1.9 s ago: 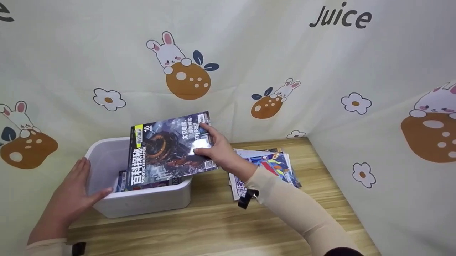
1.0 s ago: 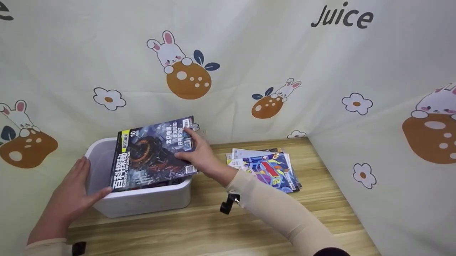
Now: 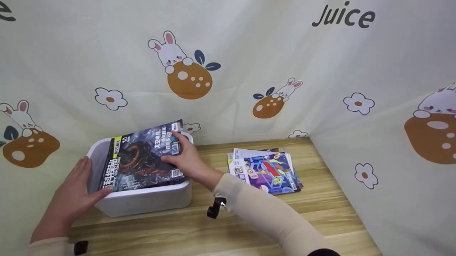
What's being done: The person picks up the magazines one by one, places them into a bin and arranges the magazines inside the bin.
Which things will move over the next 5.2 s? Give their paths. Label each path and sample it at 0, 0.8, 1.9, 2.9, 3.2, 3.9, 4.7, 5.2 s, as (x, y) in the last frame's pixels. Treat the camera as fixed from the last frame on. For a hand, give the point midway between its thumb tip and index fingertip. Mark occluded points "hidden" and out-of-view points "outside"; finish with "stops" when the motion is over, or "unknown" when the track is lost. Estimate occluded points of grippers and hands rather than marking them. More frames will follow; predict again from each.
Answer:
dark-covered science magazine: (145, 158) (150, 166) (154, 175) stops
right hand: (163, 146) (158, 142) (233, 165) (280, 168) (278, 171) (275, 174) (280, 174) (279, 170)

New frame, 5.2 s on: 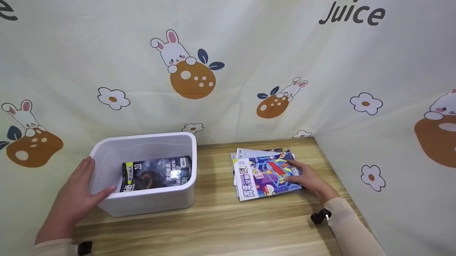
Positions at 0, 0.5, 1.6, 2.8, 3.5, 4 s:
colorful purple-blue illustrated magazine: (267, 176) (268, 175) (279, 176) (274, 155) (259, 148) (245, 145)
right hand: (283, 171) (285, 170) (297, 170) (297, 154) (282, 146) (269, 143)

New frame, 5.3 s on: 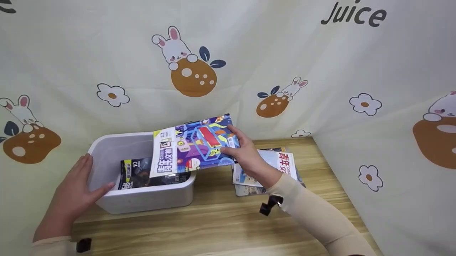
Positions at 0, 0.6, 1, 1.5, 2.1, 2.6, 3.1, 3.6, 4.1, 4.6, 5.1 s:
colorful purple-blue illustrated magazine: (195, 146) (172, 149) (167, 150) (155, 155) (146, 156) (149, 160) (156, 175) stops
right hand: (221, 138) (200, 140) (191, 139) (179, 143) (171, 144) (165, 141) (173, 147) (230, 164) (276, 166) (288, 165) (284, 166)

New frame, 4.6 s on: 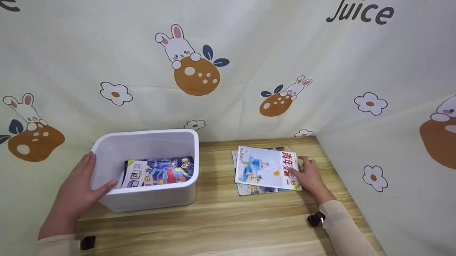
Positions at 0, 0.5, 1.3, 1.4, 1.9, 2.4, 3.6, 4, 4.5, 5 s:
right hand: (291, 164) (287, 165) (282, 168) stops

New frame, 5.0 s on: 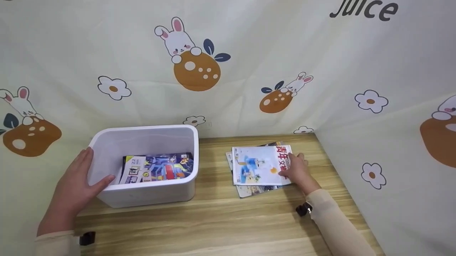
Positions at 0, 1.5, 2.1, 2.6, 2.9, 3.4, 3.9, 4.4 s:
white magazine with red title: (263, 166) (262, 167) (260, 168) (259, 166) (257, 160) (255, 151) (252, 144) (241, 137)
right hand: (282, 166) (278, 164) (278, 164) (277, 164) (277, 159) (277, 150) (275, 143) (266, 137)

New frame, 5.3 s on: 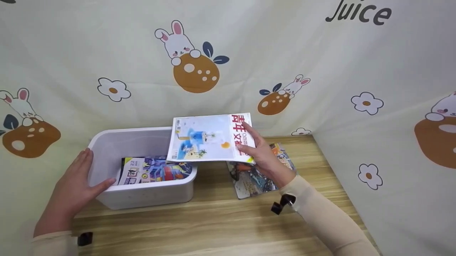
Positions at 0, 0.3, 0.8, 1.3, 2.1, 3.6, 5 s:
white magazine with red title: (211, 139) (200, 139) (179, 138) (166, 140) (149, 145) (143, 152) (155, 170)
right hand: (237, 136) (227, 135) (206, 133) (193, 134) (174, 137) (161, 140) (183, 145)

